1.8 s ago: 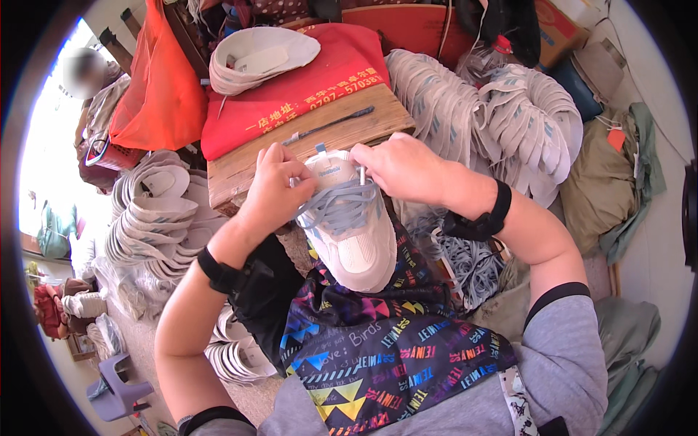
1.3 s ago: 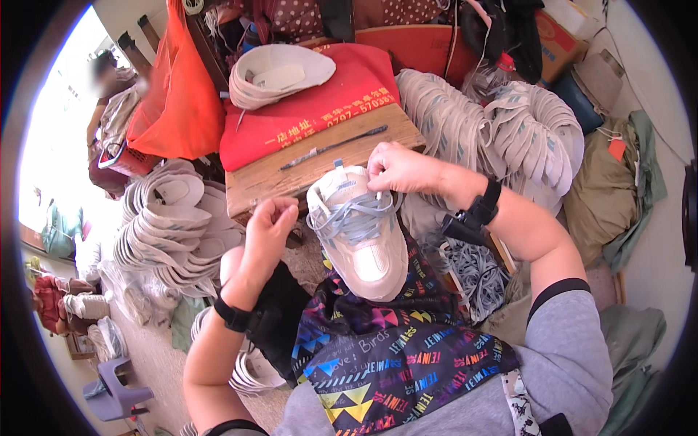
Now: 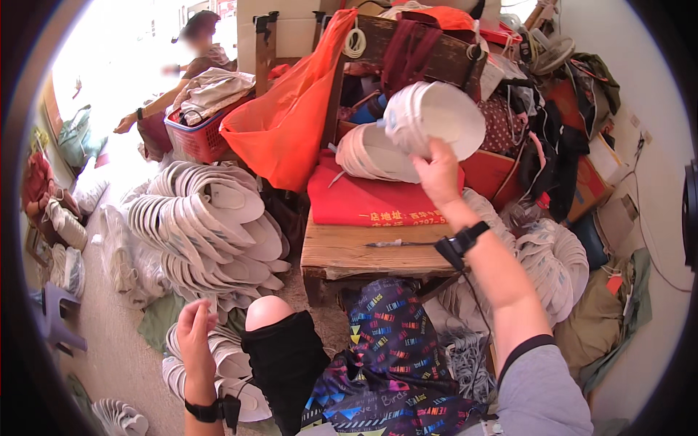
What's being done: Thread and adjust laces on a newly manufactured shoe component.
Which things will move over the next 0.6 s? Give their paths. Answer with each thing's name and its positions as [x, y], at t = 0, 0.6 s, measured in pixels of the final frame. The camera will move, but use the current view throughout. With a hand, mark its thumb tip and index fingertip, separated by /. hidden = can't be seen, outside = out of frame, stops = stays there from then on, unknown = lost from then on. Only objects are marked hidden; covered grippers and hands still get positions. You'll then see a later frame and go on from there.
white shoe upper with finished blue lacing: [434, 120] [391, 168]
left hand: [202, 308]/[207, 302] [209, 376]/[212, 376]
right hand: [410, 160]/[418, 144] [402, 176]/[404, 162]

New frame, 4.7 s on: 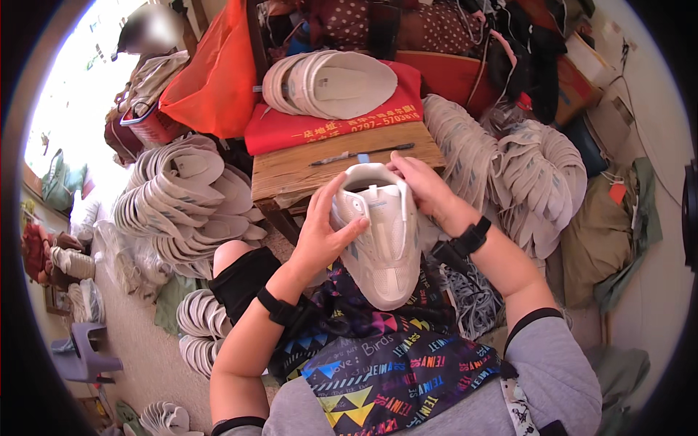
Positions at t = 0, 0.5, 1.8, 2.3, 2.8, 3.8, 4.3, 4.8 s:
light blue shoelace: hidden hidden [420, 239] [418, 215] [423, 247] [382, 252] stops
left hand: [360, 222]/[338, 178] [356, 217]/[339, 190] [420, 253]/[421, 208] [306, 245]/[314, 258] [286, 247]/[294, 263] [358, 260]/[358, 242] [362, 264]/[362, 240] [362, 256]/[363, 235]
right hand: [386, 158]/[374, 174] [404, 204]/[380, 218] [430, 243]/[419, 243] [525, 185]/[520, 187] [577, 217]/[579, 219] [394, 251]/[398, 243] [393, 246]/[399, 240] [390, 245]/[395, 240]

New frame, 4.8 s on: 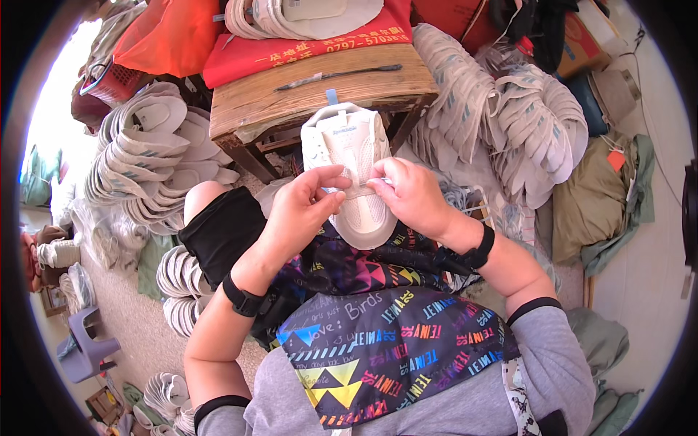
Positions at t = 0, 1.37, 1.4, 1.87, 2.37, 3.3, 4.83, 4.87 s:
light blue shoelace: [362, 186] [354, 184] [355, 185] [367, 182] [334, 195] [352, 194] [359, 192] [359, 192]
left hand: [339, 196]/[340, 171] [337, 195]/[341, 172] [337, 195]/[341, 172] [327, 195]/[332, 183] [98, 325]/[101, 325] [130, 228]/[129, 212] [330, 199]/[337, 171] [329, 199]/[336, 174]
right hand: [372, 183]/[379, 177] [365, 183]/[375, 178] [363, 184]/[372, 178] [377, 181]/[384, 171] [448, 187]/[448, 186] [515, 220]/[514, 219] [386, 189]/[389, 190] [387, 189]/[390, 191]

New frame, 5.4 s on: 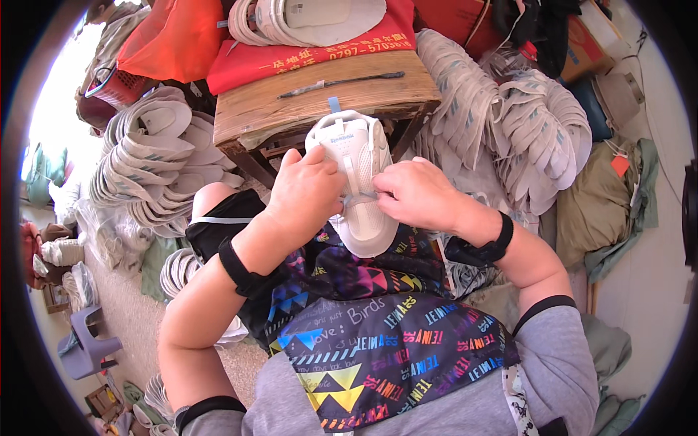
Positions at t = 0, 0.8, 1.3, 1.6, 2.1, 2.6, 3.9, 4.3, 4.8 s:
light blue shoelace: [360, 198] [363, 185] [255, 207] [256, 208] [259, 204] [252, 208] [336, 197] [342, 183] [406, 161]
left hand: [331, 206]/[332, 194] [352, 191]/[346, 189] [370, 170]/[364, 168] [379, 180]/[374, 176] [379, 168]/[371, 164] [372, 173]/[368, 166] [341, 162]/[343, 162] [306, 140]/[322, 144] [383, 214]/[389, 239]
right hand: [383, 198]/[391, 194] [397, 199]/[380, 178] [398, 200]/[389, 175] [396, 197]/[395, 178] [387, 173]/[394, 172] [380, 167]/[385, 163] [352, 176]/[345, 170] [354, 124]/[352, 126] unknown

